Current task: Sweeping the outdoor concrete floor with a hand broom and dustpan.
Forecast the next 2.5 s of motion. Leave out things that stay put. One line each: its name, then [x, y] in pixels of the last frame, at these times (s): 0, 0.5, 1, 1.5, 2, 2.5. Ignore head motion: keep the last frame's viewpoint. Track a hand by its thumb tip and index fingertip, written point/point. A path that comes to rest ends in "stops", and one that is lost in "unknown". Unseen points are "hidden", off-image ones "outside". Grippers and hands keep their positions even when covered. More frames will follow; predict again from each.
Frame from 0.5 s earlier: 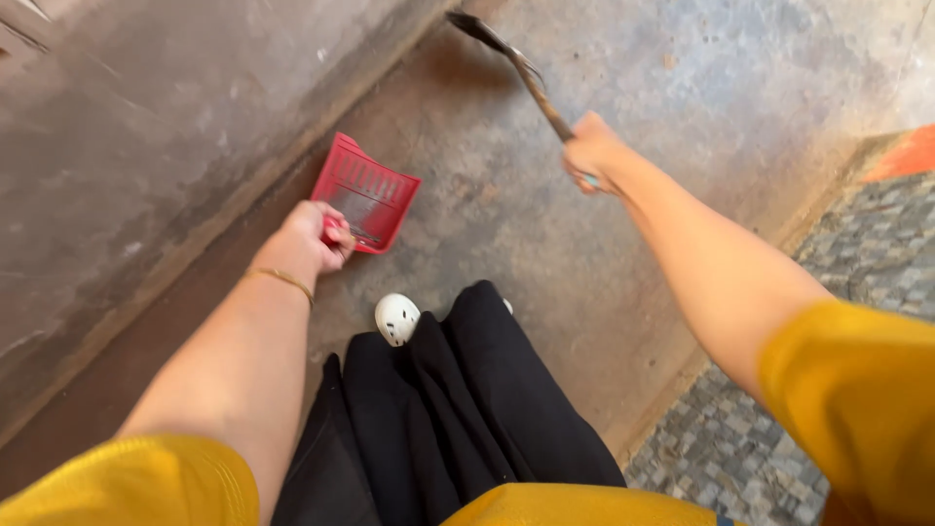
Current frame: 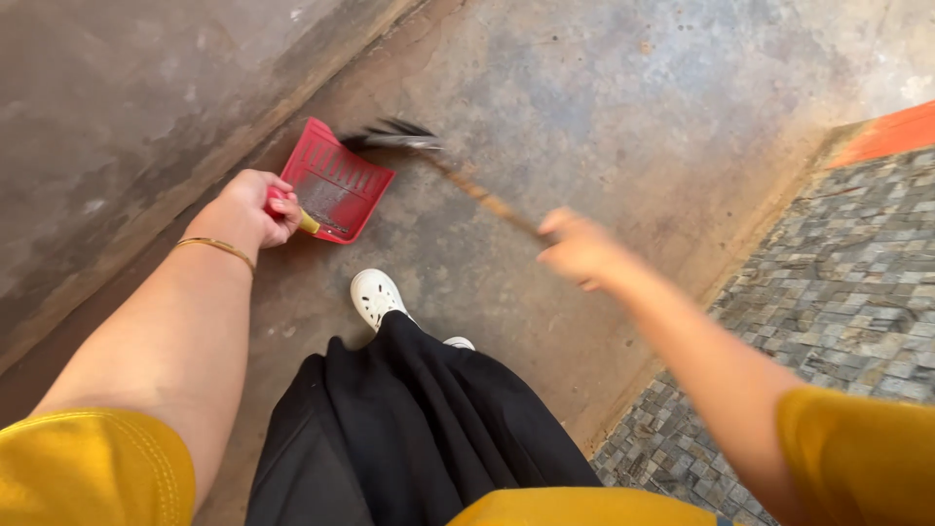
red dustpan with long handle: [335, 183] [335, 243] [326, 268] [264, 291] [211, 324] [189, 345]
black-bristled broom with wooden handle: [453, 175] [600, 181] [405, 275] [416, 163] [266, 330] [405, 292]
left hand: [289, 188]/[277, 191] [299, 258]/[284, 262] [288, 247]/[277, 249] [212, 316]/[203, 320] [173, 327]/[160, 329] [161, 382]/[156, 386]
right hand: [549, 256]/[546, 230] [613, 214]/[612, 216] [485, 386]/[471, 358] [483, 211]/[492, 218] [397, 405]/[387, 375] [523, 399]/[534, 384]

